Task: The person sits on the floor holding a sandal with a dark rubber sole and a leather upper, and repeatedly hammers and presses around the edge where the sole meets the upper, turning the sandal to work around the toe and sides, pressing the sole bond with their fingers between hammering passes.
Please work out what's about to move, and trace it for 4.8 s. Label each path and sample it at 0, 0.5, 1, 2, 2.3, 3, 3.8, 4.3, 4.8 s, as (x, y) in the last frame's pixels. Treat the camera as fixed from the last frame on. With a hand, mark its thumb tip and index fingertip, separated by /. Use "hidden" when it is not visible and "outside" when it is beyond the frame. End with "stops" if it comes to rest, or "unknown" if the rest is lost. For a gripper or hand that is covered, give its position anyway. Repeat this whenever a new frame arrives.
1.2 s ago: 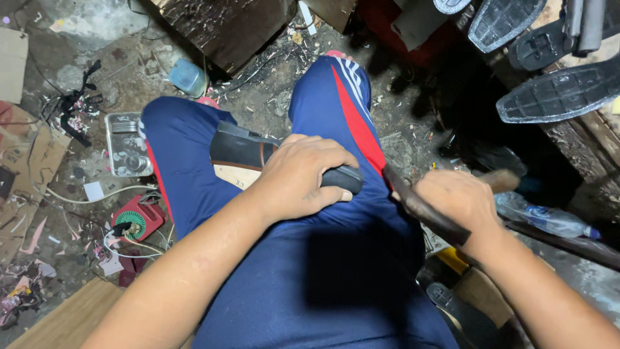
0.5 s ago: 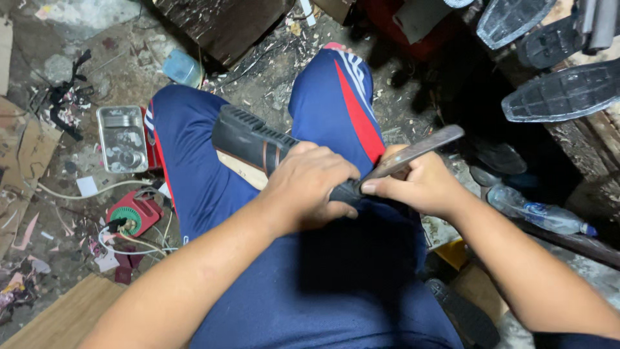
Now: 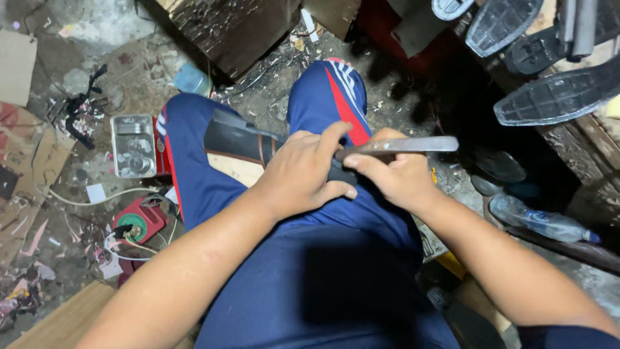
black leather sandal on a last: (263, 151) (266, 157) (264, 155) (266, 154) (270, 151) (271, 152) (270, 151) (268, 148) (311, 190)
cobbler's hammer with wooden handle: (395, 147) (389, 166) (427, 157) (406, 216) (412, 174) (380, 166) (396, 157) (388, 148) (382, 173)
left hand: (355, 197)/(348, 126) (359, 194)/(343, 133) (354, 192)/(356, 163) (353, 196)/(358, 169) (357, 198)/(360, 168) (358, 201)/(355, 171) (357, 199)/(354, 166) (356, 193)/(351, 161) (343, 226)/(339, 187)
right hand: (354, 163)/(362, 159) (358, 171)/(377, 165) (415, 177)/(431, 154) (397, 208)/(392, 193) (384, 177)/(387, 160) (361, 177)/(364, 164) (373, 164)/(376, 154) (359, 151)/(366, 145) (348, 194)/(358, 178)

